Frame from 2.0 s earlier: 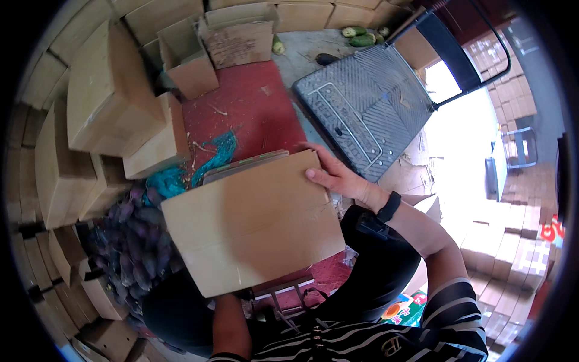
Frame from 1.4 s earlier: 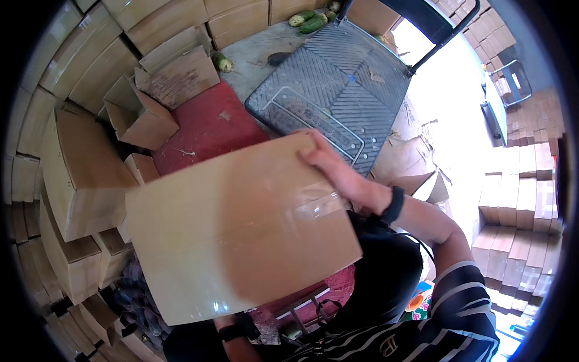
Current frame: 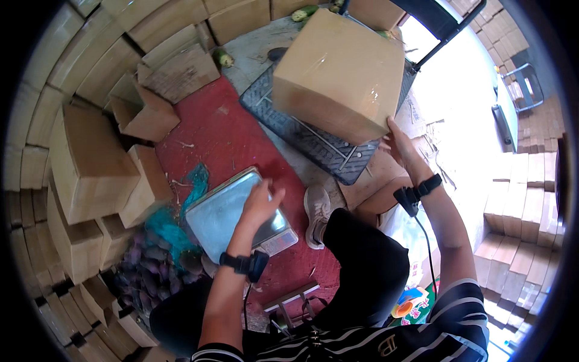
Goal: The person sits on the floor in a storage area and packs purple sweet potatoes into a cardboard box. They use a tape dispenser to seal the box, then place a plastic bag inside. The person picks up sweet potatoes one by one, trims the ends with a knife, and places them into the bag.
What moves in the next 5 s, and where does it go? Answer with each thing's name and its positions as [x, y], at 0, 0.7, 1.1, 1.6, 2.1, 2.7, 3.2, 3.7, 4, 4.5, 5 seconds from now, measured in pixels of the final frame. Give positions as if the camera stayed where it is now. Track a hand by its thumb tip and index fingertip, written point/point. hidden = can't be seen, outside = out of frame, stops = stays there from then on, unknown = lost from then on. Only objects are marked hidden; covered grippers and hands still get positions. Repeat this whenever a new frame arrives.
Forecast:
open cardboard box: [92, 163] [86, 164] [82, 167] [82, 208] [88, 238] [208, 252] [206, 246] [196, 252] stops
left hand: [280, 187]/[265, 177] [104, 194]/[78, 188] [110, 209]/[83, 202] [55, 243]/[24, 243] [91, 298]/[79, 293] [157, 334]/[155, 337] [151, 319]/[132, 300] [155, 332]/[128, 321] [260, 356]/[250, 349] [327, 331]/[333, 316] [329, 321]/[332, 307]
right hand: [388, 118]/[377, 126] [251, 322]/[231, 301] [239, 287]/[232, 271] [247, 289]/[236, 271] [248, 272]/[241, 255] [280, 231]/[286, 206] [286, 249]/[295, 234] outside unknown

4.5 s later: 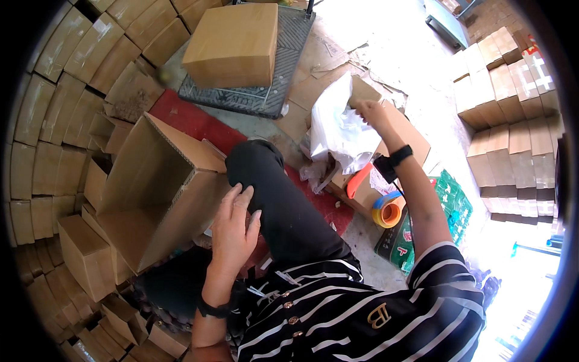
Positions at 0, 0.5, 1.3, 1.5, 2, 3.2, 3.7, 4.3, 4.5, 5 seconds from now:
clear plastic bag: hidden [335, 129] [335, 121] [333, 123] [306, 146] [269, 227] [232, 271] [259, 225] [271, 228] [262, 231]
left hand: [256, 214]/[249, 190] [257, 206]/[250, 185] [257, 204]/[250, 184] [260, 201]/[252, 180] [327, 185]/[325, 164] [230, 262]/[227, 249] [198, 320]/[186, 309] [240, 272]/[231, 254] [258, 262]/[244, 239] [266, 242]/[252, 218]
right hand: [355, 101]/[359, 114] [335, 122]/[342, 123] [356, 107]/[359, 109] [368, 103]/[370, 106] [346, 185]/[342, 175] [299, 203]/[299, 191] [308, 202]/[294, 193] [321, 216]/[319, 207] [337, 225]/[334, 218] [288, 220]/[290, 219]

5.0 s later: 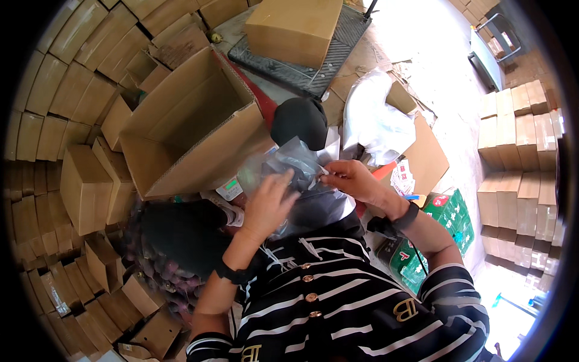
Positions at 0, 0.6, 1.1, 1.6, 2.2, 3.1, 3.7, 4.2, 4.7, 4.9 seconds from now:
clear plastic bag: [294, 186] [302, 208] [289, 196] [285, 173] [307, 171] [295, 166] [289, 151] [266, 155] [224, 144] [213, 165]
left hand: [294, 199]/[288, 170] [300, 187]/[296, 198] [255, 169]/[255, 161] [264, 164]/[249, 152] [316, 199]/[298, 155] [316, 185]/[309, 174] [188, 209]/[184, 201] [268, 170]/[222, 139] [179, 147]/[177, 137] [140, 175]/[141, 164]
right hand: [323, 180]/[324, 181] [334, 189]/[340, 189] [329, 196]/[338, 197] [338, 193]/[338, 191] [405, 335]/[375, 333] [318, 189]/[330, 182] [376, 94]/[374, 101] [301, 126]/[307, 133] [305, 172]/[299, 147] [293, 89]/[306, 73]

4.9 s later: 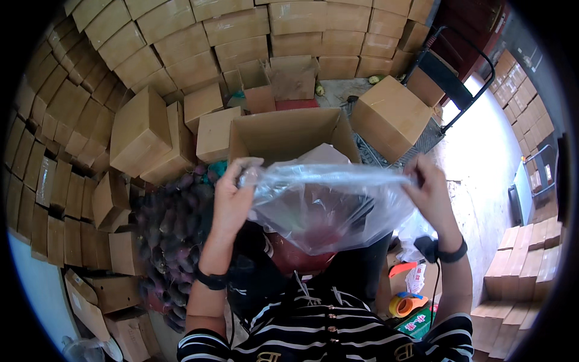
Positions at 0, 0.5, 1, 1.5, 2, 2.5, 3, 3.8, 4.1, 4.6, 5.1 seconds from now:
clear plastic bag: [326, 201] [294, 150] [284, 156] [278, 158] [272, 160] [272, 166] [277, 171] [292, 153] [293, 151] [302, 149] [294, 151]
left hand: [252, 170]/[257, 162] [204, 142]/[203, 129] [248, 117]/[254, 118] [237, 126]/[237, 127] [241, 118]/[239, 117] [239, 119]/[240, 121] [239, 127]/[240, 130] [243, 151]/[236, 141] [313, 152]/[312, 143] [322, 167]/[312, 162] [260, 189]/[258, 187]
right hand: [399, 181]/[410, 174] [377, 103]/[380, 91] [266, 138]/[263, 121] [275, 143]/[278, 130] [249, 135]/[255, 136] [259, 141]/[262, 142] [264, 148]/[266, 149] [339, 121]/[333, 106] [334, 122]/[330, 115] [360, 118]/[355, 126] [357, 119]/[346, 114]

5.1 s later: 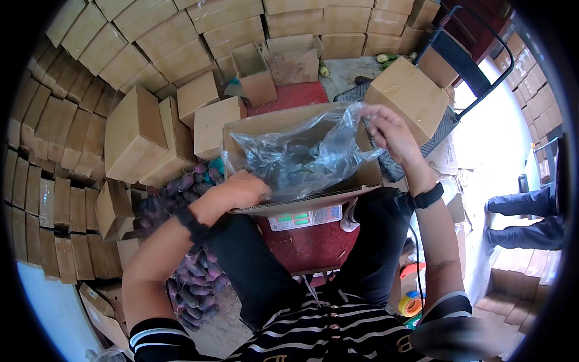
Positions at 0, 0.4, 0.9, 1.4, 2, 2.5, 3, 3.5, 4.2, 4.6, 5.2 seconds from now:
orange-handled knife: [411, 270] [411, 270] [411, 270] [411, 270] [411, 270] [411, 270] [410, 272] [456, 276] [291, 230] [166, 289] [170, 285]
purple sweet potato: hidden hidden hidden hidden hidden hidden hidden [201, 265] [193, 265] [184, 271] [188, 278]
left hand: [265, 199]/[262, 195] [274, 196]/[273, 189] [161, 229]/[162, 224] [221, 275]/[219, 271] [209, 264]/[211, 260] [215, 274]/[216, 272] [232, 284]/[231, 281] [201, 266]/[203, 268] [191, 266]/[192, 260] [199, 281]/[178, 260] [207, 288]/[179, 265]
right hand: [375, 119]/[362, 112] [360, 134]/[354, 125] [377, 125]/[373, 115] [369, 139]/[372, 119] [423, 168]/[417, 148] [427, 284]/[426, 293] [417, 258]/[416, 260] [462, 260]/[457, 261] [344, 203]/[345, 185] [213, 269]/[198, 261] [215, 264]/[199, 255]

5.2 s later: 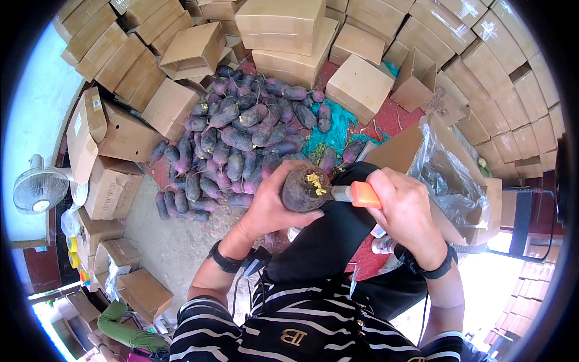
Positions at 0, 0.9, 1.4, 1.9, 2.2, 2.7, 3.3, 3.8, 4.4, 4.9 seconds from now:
clear plastic bag: [448, 176] [428, 174] [423, 173] [424, 181] [424, 176] [434, 171] [446, 175] stops
orange-handled knife: [355, 194] [491, 195] [493, 203] [500, 216] [495, 207] [492, 204] [474, 215] [414, 190] [383, 178] [508, 190]
purple sweet potato: [306, 188] [324, 129] [458, 182] hidden hidden hidden hidden hidden hidden hidden
purple sweet potato: hidden hidden hidden hidden hidden [287, 167] [265, 161] [290, 154] [317, 172] [293, 132]
left hand: [318, 216]/[310, 168] [340, 143]/[326, 103] [447, 193]/[457, 173] [392, 172]/[391, 167] [397, 178]/[396, 173] [297, 119]/[295, 114] [273, 172]/[256, 162] [291, 160]/[295, 146] [326, 203]/[326, 147] [302, 149]/[294, 120]
right hand: [366, 203]/[376, 186] [481, 202]/[489, 206] [476, 207]/[477, 211] [487, 204]/[484, 207] [481, 203]/[478, 201] [481, 202]/[481, 195] [467, 224]/[465, 219] [400, 213]/[410, 200] [382, 188]/[392, 176] [496, 193]/[503, 193]

